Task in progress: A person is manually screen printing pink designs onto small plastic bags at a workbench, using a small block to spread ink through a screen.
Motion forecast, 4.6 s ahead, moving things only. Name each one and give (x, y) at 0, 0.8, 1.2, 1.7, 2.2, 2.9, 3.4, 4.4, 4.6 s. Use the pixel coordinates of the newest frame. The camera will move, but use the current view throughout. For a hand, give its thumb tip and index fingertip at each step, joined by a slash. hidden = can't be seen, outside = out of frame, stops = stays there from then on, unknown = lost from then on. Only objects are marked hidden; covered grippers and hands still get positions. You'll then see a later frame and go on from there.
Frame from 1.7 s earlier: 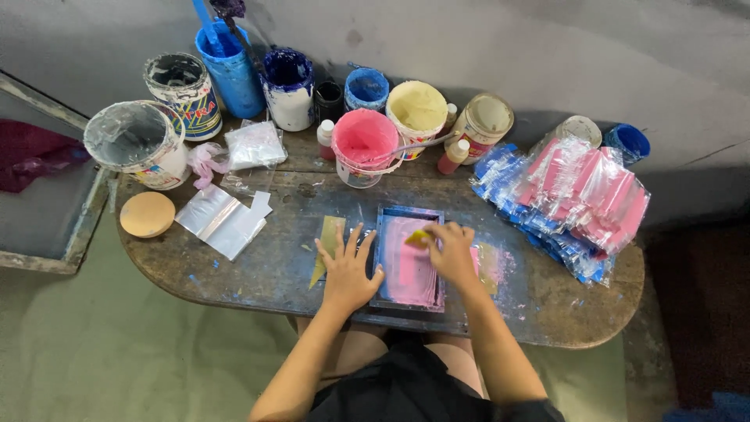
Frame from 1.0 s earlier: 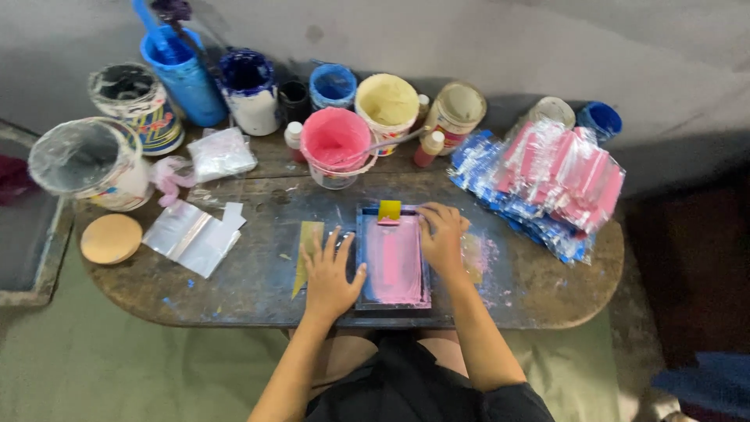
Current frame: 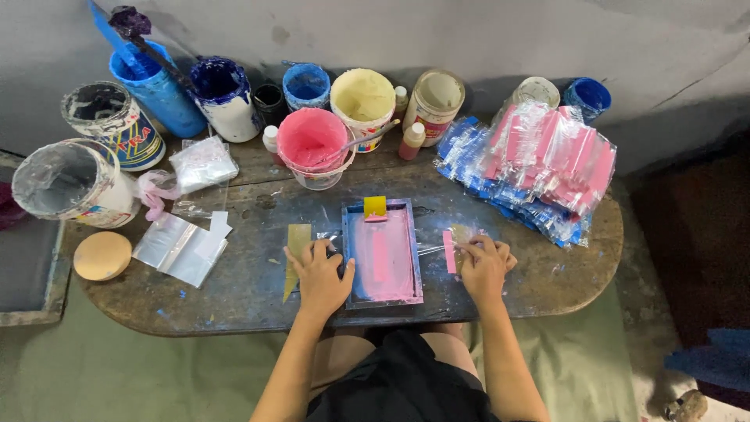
small yellow squeegee block: (375, 207) (375, 207) (375, 207) (375, 207) (375, 207) (319, 232) (324, 299) (295, 248) (295, 274)
small blue printing screen with pink ink: (382, 254) (350, 251) (339, 256) (348, 256) stops
plastic bag strip with pink stripes: (441, 251) (425, 248) (410, 251) stops
left hand: (352, 261)/(342, 264) (316, 261)/(309, 266) (306, 264)/(298, 272) (316, 262)/(307, 270) (319, 263)/(306, 267) (320, 267)/(299, 251) (320, 267)/(301, 249) (315, 264)/(304, 251) (314, 263)/(306, 250)
right hand: (465, 252)/(460, 251) (474, 250)/(468, 248) (479, 240)/(475, 239) (465, 241)/(461, 239) (393, 222)/(386, 218) (348, 227)/(349, 227) (363, 293)/(356, 290) (337, 243)/(327, 241) (343, 267)/(331, 265)

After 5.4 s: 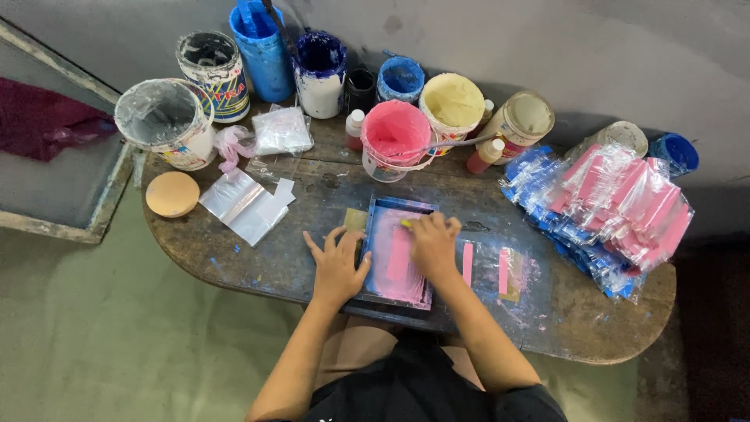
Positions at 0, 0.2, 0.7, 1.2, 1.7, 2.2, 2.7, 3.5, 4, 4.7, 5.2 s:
small yellow squeegee block: (407, 223) (396, 251) (401, 278) (415, 238) (403, 289) (404, 230) (390, 287) (391, 250) (397, 285) (403, 282) (405, 212)
right hand: (416, 232)/(410, 226) (410, 261)/(399, 251) (418, 280)/(410, 279) (430, 247)/(420, 239) (411, 296)/(406, 292) (412, 235)/(412, 232) (407, 294)/(395, 287) (406, 261)/(394, 251) (410, 287)/(403, 284) (417, 289)/(406, 284) (412, 208)/(407, 205)

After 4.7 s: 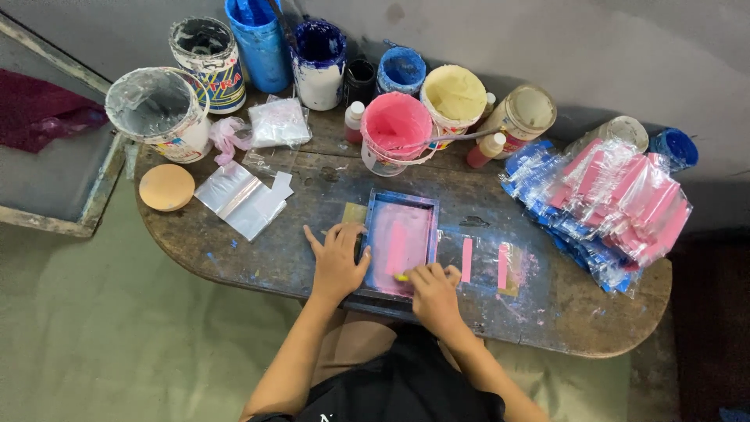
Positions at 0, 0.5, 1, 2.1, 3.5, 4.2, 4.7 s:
small yellow squeegee block: (402, 277) (404, 207) (328, 171) stops
small blue printing screen with pink ink: (402, 246) (402, 246) (402, 246) (401, 246) (328, 224) stops
plastic bag strip with pink stripes: (459, 258) (459, 258) (459, 258) (483, 259) (470, 254) (479, 257) (524, 253)
left hand: (367, 246)/(364, 231) (368, 247)/(361, 233) (370, 249)/(361, 232) (370, 247)/(357, 249) (298, 231)/(277, 220) (397, 251)/(399, 252) (478, 251)/(481, 249)
right hand: (416, 284)/(405, 278) (411, 202)/(406, 199) (419, 200)/(415, 189) (514, 274)/(510, 270) (542, 271)/(543, 265) (436, 298)/(431, 291) (501, 267)/(519, 236)

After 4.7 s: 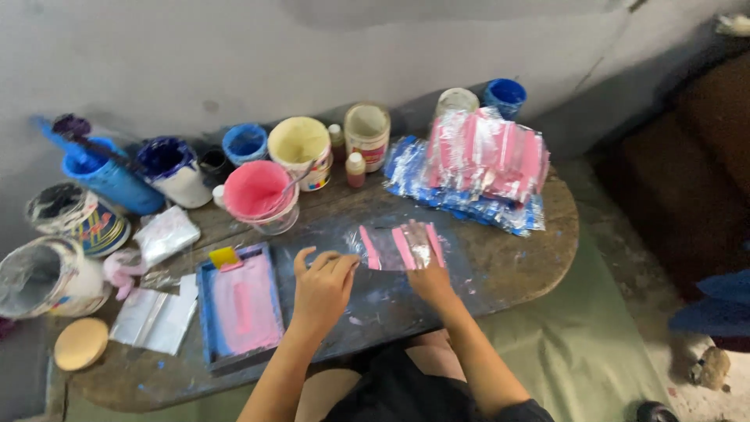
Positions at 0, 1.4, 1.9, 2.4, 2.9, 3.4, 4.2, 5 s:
plastic bag strip with pink stripes: (397, 246) (480, 146) stops
clear unprinted plastic bag strip: hidden hidden hidden hidden (163, 319) (163, 314) (143, 312) (319, 245)
left hand: (354, 265)/(356, 262) (437, 165)/(438, 153) (360, 269)/(361, 257) (193, 343)/(185, 330) (174, 345)/(165, 336) (175, 336)/(171, 334) (169, 331)/(125, 318) (144, 324)/(128, 320)
right hand: (410, 262)/(407, 229) (547, 231)/(548, 216) (428, 253)/(420, 241) (266, 288)/(252, 280) (186, 317)/(174, 315) (182, 315)/(171, 318) (144, 307)/(148, 316) (338, 226)/(335, 234)

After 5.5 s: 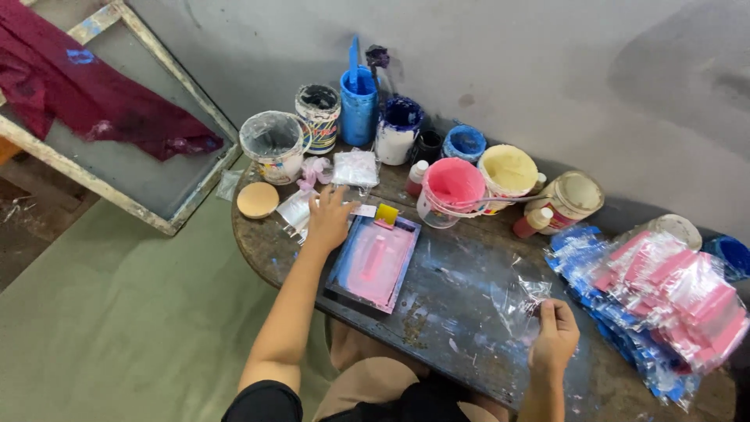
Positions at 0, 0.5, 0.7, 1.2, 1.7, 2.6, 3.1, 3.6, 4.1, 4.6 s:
clear unprinted plastic bag strip: (520, 302) (528, 305) (517, 304) (515, 309) (507, 321) (504, 341) (496, 353) (471, 340) (484, 314) (480, 307)
small white paper label: (363, 210) (306, 194) (291, 204) (256, 229) (228, 258) (301, 317) stops
left hand: (339, 218)/(357, 205) (299, 202)/(310, 186) (291, 207)/(300, 191) (240, 233)/(246, 236) (229, 261)/(222, 252) (497, 324)/(501, 325) (480, 322)/(482, 318) (450, 303)/(450, 301) (472, 330)/(468, 299) (460, 312)/(462, 284)
right hand: (549, 302)/(540, 306) (549, 311)/(539, 310) (533, 308)/(523, 310) (527, 313)/(518, 314) (526, 313)/(518, 315) (532, 339)/(513, 333) (515, 342)/(509, 330) (508, 347)/(505, 337) (524, 312)/(535, 299) (500, 334)/(510, 314)

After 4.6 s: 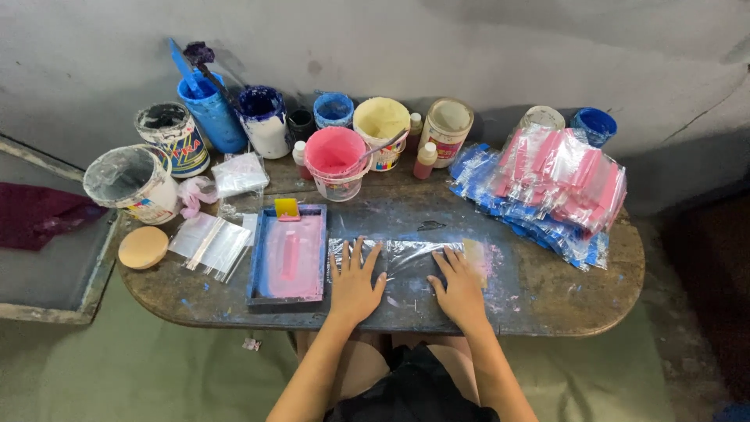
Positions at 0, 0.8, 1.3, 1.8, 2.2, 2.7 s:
left hand: (385, 273)/(380, 246) (387, 271)/(375, 244) (383, 269)/(371, 244) (388, 268)/(369, 243) (390, 270)/(368, 242) (348, 289)/(341, 264)

